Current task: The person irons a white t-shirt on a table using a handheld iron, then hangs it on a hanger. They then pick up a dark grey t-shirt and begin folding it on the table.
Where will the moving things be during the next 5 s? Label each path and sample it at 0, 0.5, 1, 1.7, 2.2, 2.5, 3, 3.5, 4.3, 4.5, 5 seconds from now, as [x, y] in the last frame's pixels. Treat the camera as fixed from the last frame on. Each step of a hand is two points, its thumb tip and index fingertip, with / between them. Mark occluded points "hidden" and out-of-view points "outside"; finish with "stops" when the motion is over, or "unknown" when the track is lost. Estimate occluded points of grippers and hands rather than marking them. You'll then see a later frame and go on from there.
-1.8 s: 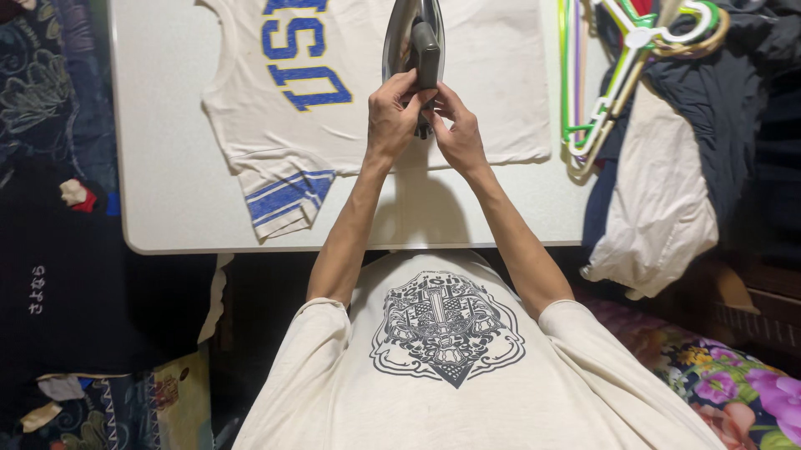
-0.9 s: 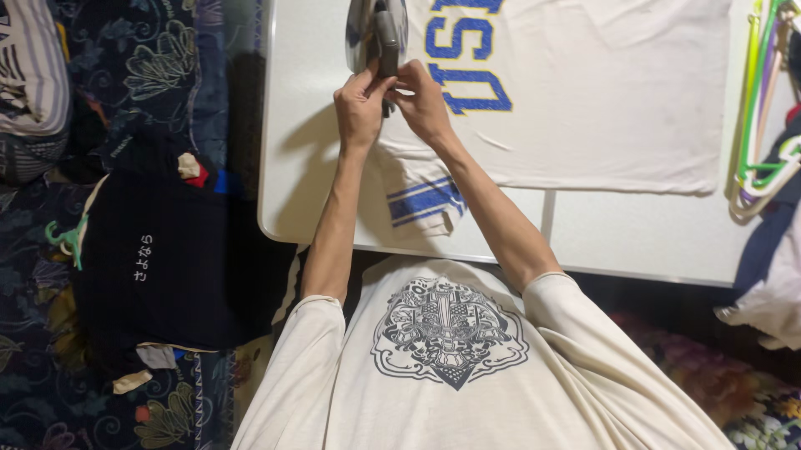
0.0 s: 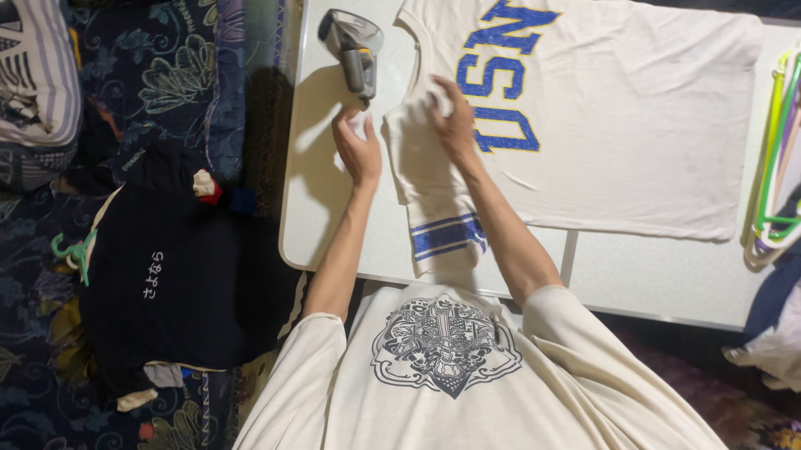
green plastic hanger: [786, 138] [786, 138] [786, 138] [786, 138] [786, 138] outside outside outside [740, 107] [732, 97] [639, 113]
bunch of white and yellow hangers: [778, 162] [778, 162] [778, 162] [778, 162] outside outside outside outside outside stops
left hand: [369, 117]/[350, 107] [517, 148]/[508, 114] [514, 147]/[502, 113] [719, 161]/[730, 155] [765, 167]/[748, 145] [758, 175]/[743, 171] [789, 142]/[774, 139] [752, 173]/[751, 169] [692, 165]/[693, 159] [691, 163]/[689, 154] [638, 122]/[616, 79]
right hand: [432, 101]/[435, 79] [593, 139]/[613, 124] [595, 154]/[625, 135] outside outside outside outside outside [797, 163]/[794, 155] [737, 157]/[742, 142] [690, 145]/[684, 132]

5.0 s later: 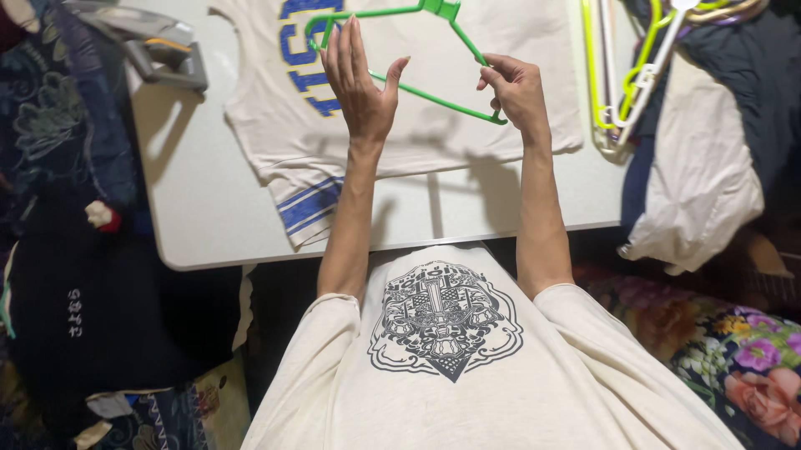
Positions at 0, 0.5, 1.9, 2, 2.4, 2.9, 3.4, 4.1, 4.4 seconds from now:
white USN t-shirt: [407, 75] [407, 75] [409, 56] [413, 54] [421, 37] [423, 32] [426, 31] [402, 37] [397, 33]
green plastic hanger: [413, 50] [293, 88] [221, 79] [226, 77] [242, 37] [263, 3] outside [252, 2] [256, 6]
left hand: [407, 59]/[353, 21] [265, 85]/[277, 91] [200, 90]/[219, 109] [203, 90]/[221, 107] [231, 44]/[247, 63] [255, 5]/[257, 10] [247, 15]/outside outside [261, 15]/[254, 5]
right hand: [483, 72]/[476, 60] [360, 46]/[366, 19] [291, 4]/outside [292, 3]/outside [286, 6]/outside [297, 26]/[296, 13] [301, 68]/[289, 53] [286, 112]/[273, 103] [277, 100]/[265, 91]

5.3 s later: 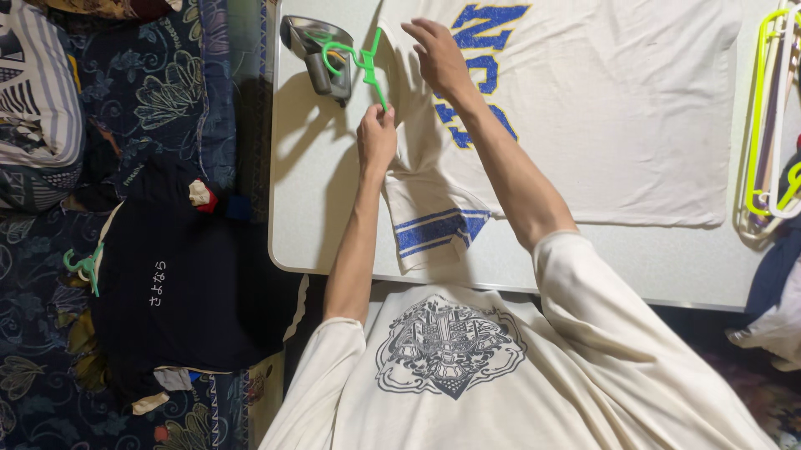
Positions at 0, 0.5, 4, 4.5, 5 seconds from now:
white USN t-shirt: [551, 110] [556, 95] hidden hidden [313, 290]
green plastic hanger: [374, 67] [381, 62] hidden hidden [243, 284]
right hand: [417, 50]/[406, 26] outside unknown

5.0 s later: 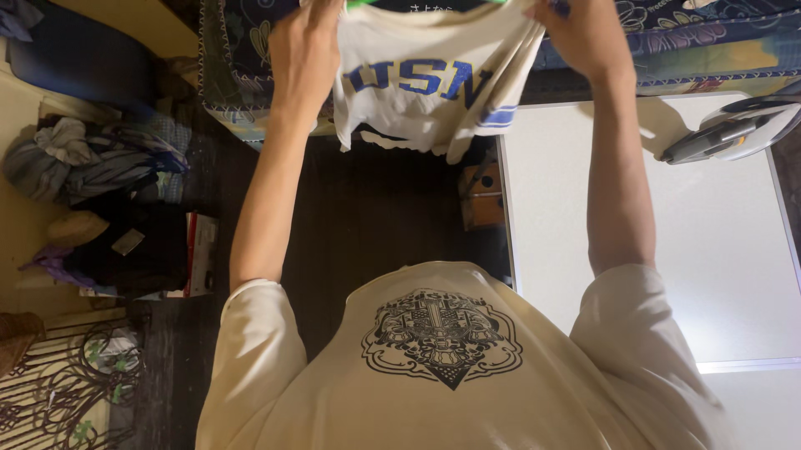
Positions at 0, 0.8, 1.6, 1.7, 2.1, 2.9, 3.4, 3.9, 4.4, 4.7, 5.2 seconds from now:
white USN t-shirt: [419, 94] [411, 116] [429, 124] [437, 135] [429, 85] [429, 64] [450, 80] [455, 71] [473, 80] [473, 32] [473, 32]
green plastic hanger: [419, 3] [406, 0] [426, 26] [439, 42] [450, 1] outside stops
left hand: [327, 19]/outside [330, 30]/[329, 20] [357, 63]/[347, 56] [373, 90]/[365, 75] unknown
right hand: [531, 14]/[533, 7] [536, 25]/[524, 10] [537, 61]/[542, 46] [548, 76]/[551, 62] outside [474, 85]/[475, 67] [569, 46]/[573, 41] [519, 86]/[508, 58] [553, 59]/[557, 70] [566, 42]/[569, 38] [744, 32]/outside

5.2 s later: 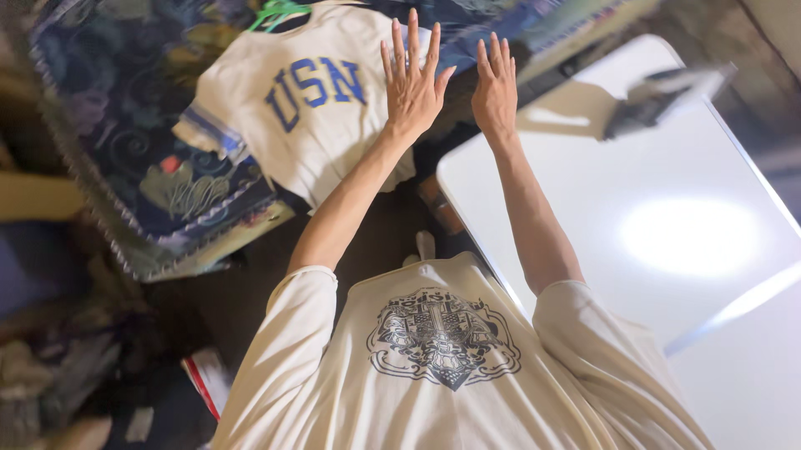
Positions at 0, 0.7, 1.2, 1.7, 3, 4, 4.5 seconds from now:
grey clothes iron: [663, 98] [663, 98] [683, 56] outside outside outside outside
left hand: [450, 69]/[434, 31] [686, 90]/[703, 59] [706, 82]/[698, 62] outside outside outside outside
right hand: [481, 71]/[482, 46] [687, 114]/[715, 106] [669, 102]/[684, 85] outside outside outside outside

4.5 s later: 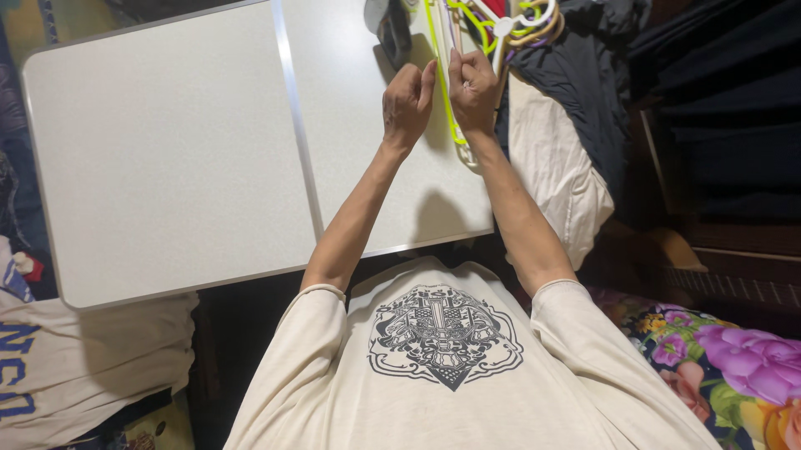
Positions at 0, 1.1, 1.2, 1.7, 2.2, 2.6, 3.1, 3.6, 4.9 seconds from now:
bunch of white and yellow hangers: [477, 50] [508, 28] stops
dark grey t-shirt: [586, 75] [719, 27] [726, 27] [685, 43] [663, 36] [566, 59] [489, 55] [457, 69] [290, 142]
left hand: [433, 63]/[423, 80] [598, 71]/[576, 22] [603, 75]/[579, 18] [585, 22]/outside [542, 34]/[548, 8] [463, 73]/[451, 14] [398, 86]/[409, 48] [427, 108]/[417, 75] [293, 133]/[288, 109]
right hand: [453, 53]/[452, 69] outside outside [630, 30]/[631, 4] [621, 1]/outside [547, 93]/[549, 72] [493, 51]/[489, 35] [491, 74]/[496, 64] [355, 134]/[360, 99]

